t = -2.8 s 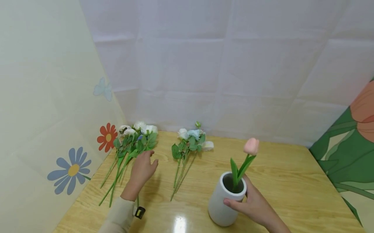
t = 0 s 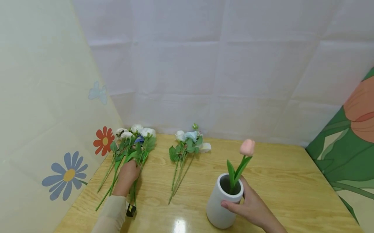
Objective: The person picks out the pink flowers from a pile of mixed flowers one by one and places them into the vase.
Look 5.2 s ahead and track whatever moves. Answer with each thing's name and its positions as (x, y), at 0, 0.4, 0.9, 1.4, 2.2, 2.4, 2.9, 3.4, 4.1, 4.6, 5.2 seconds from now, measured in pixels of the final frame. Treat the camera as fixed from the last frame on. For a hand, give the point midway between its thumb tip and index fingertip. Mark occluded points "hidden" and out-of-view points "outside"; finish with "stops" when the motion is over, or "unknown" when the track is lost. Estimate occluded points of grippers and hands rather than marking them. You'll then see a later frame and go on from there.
white rose with leafy stem: (146, 144) (147, 144) (147, 139) (150, 139) (160, 141) (162, 143) (166, 145) (168, 148) (167, 152) stops
left hand: (146, 169) (147, 167) (149, 161) (154, 160) (164, 159) (167, 160) (170, 162) (174, 168) (174, 169) (166, 167) (149, 164)

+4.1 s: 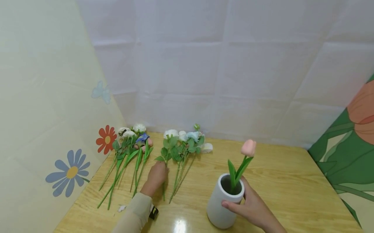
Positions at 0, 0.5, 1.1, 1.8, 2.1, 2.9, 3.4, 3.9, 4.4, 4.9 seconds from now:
blue iris: (142, 141) (142, 141) (142, 141) (142, 141) (142, 141) (142, 141) (142, 140) (141, 138) (143, 132) (148, 129)
left hand: (175, 169) (167, 166) (151, 163) (145, 166) (145, 167) (142, 170) (143, 169) (142, 167) (145, 162) (151, 157)

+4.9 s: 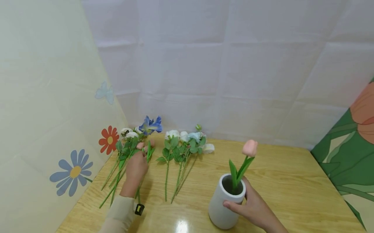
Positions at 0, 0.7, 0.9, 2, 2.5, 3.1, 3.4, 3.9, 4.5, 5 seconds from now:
blue iris: (150, 129) (165, 129) (166, 129) (178, 134) (179, 136) stops
left hand: (153, 158) (169, 157) (170, 157) (180, 160) (182, 163) (183, 166) (184, 167) (181, 163) (174, 162) (167, 161)

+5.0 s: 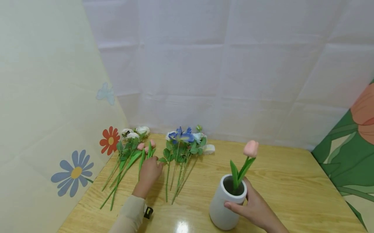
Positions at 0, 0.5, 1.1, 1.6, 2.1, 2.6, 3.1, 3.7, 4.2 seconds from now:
left hand: (168, 162) (164, 163) (159, 165) (158, 167) (155, 168) (154, 169) (154, 169) (155, 165) (159, 157)

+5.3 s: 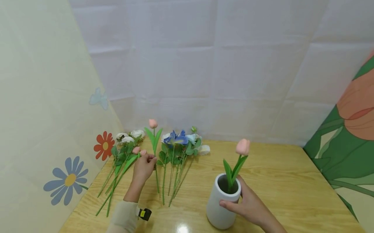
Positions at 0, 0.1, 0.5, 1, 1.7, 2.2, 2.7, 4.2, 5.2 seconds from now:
pink tulip: (154, 152) (155, 152) (158, 150) (164, 147) (174, 143) (182, 140) (187, 136) (203, 129) (210, 135)
left hand: (163, 158) (164, 157) (167, 155) (173, 152) (186, 149) (193, 146) (199, 144) (215, 138) (222, 146)

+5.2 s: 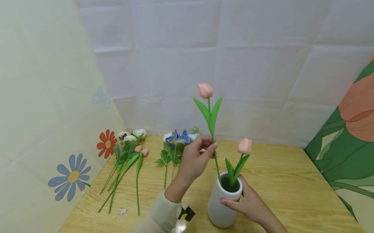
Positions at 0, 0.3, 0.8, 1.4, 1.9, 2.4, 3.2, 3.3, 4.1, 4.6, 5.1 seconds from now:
pink tulip: (212, 135) (214, 139) (216, 146) (218, 154) (221, 160) (222, 164) (223, 168) (223, 168) (226, 179) (226, 184) (226, 184)
left hand: (224, 145) (225, 149) (227, 155) (229, 162) (230, 168) (231, 172) (231, 176) (231, 176) (231, 180) (230, 178) (225, 176)

